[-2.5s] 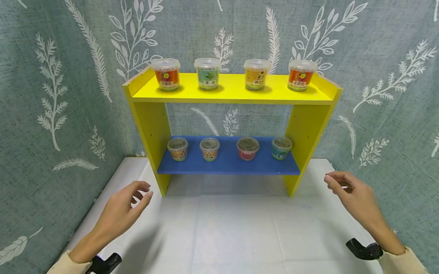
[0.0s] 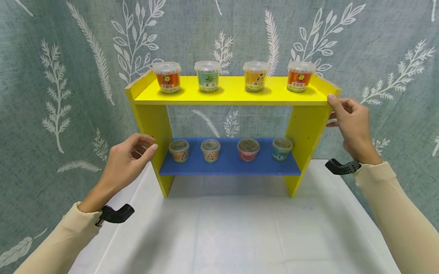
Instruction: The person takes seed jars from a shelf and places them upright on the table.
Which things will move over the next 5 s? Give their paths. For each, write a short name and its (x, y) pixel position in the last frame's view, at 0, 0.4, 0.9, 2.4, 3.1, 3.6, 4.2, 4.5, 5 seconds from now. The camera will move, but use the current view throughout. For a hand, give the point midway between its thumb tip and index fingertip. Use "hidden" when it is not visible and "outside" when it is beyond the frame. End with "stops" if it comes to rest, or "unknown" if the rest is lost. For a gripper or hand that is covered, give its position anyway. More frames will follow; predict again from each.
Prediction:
red-label seed jar: (167, 78) (167, 78) (167, 78) (168, 78) (167, 78) (166, 79) (162, 79) (163, 85) (166, 103)
left hand: (150, 145) (152, 121) (151, 99) (160, 65) (162, 68) (162, 69) (158, 66) (159, 73) (162, 93)

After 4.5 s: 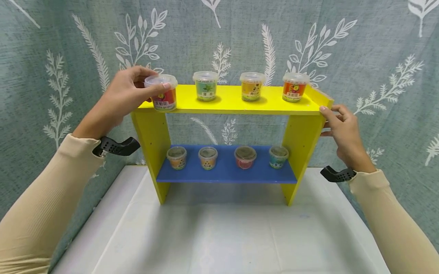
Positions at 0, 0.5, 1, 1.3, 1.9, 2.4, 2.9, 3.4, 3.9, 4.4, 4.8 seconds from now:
red-label seed jar: (163, 93) (164, 110) (159, 142) (159, 160) (156, 178) (153, 192) (153, 204) (153, 208) (156, 212) (157, 218) (158, 220)
left hand: (158, 82) (161, 101) (156, 133) (156, 152) (153, 173) (150, 187) (151, 201) (151, 205) (154, 209) (155, 215) (156, 216)

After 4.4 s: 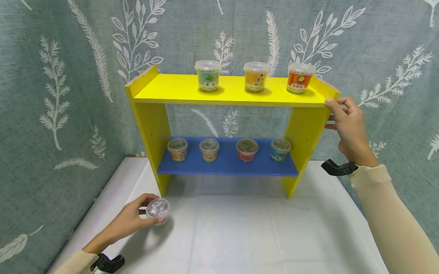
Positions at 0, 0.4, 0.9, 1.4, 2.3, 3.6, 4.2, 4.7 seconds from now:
left hand: (156, 207) (157, 208) (158, 210) (155, 211) (148, 196) (151, 156) (157, 136) (162, 117)

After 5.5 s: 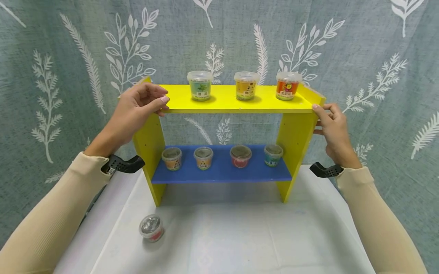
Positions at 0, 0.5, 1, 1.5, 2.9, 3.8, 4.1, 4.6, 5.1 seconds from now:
green-label seed jar: (200, 85) (200, 85) (200, 85) (200, 85) (194, 86) (192, 98) (194, 106) (195, 128) (194, 150)
left hand: (163, 97) (173, 81) (184, 75) (193, 75) (189, 76) (188, 89) (189, 96) (189, 119) (188, 143)

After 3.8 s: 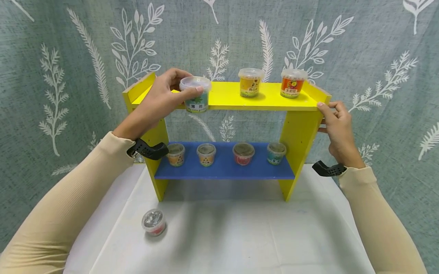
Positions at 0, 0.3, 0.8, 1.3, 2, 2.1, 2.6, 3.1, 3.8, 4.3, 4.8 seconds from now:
green-label seed jar: (195, 94) (197, 102) (198, 124) (197, 146) (196, 170) (196, 174) (194, 185) (190, 198) (186, 210) (187, 216) (186, 217)
left hand: (192, 85) (193, 93) (193, 116) (191, 139) (191, 166) (191, 169) (189, 182) (186, 195) (182, 208) (183, 213) (182, 214)

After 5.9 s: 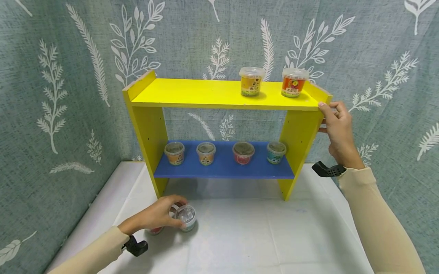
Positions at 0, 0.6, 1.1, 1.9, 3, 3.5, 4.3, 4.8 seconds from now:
left hand: (183, 211) (184, 192) (188, 167) (195, 128) (218, 86) (233, 75) (246, 71) (248, 76)

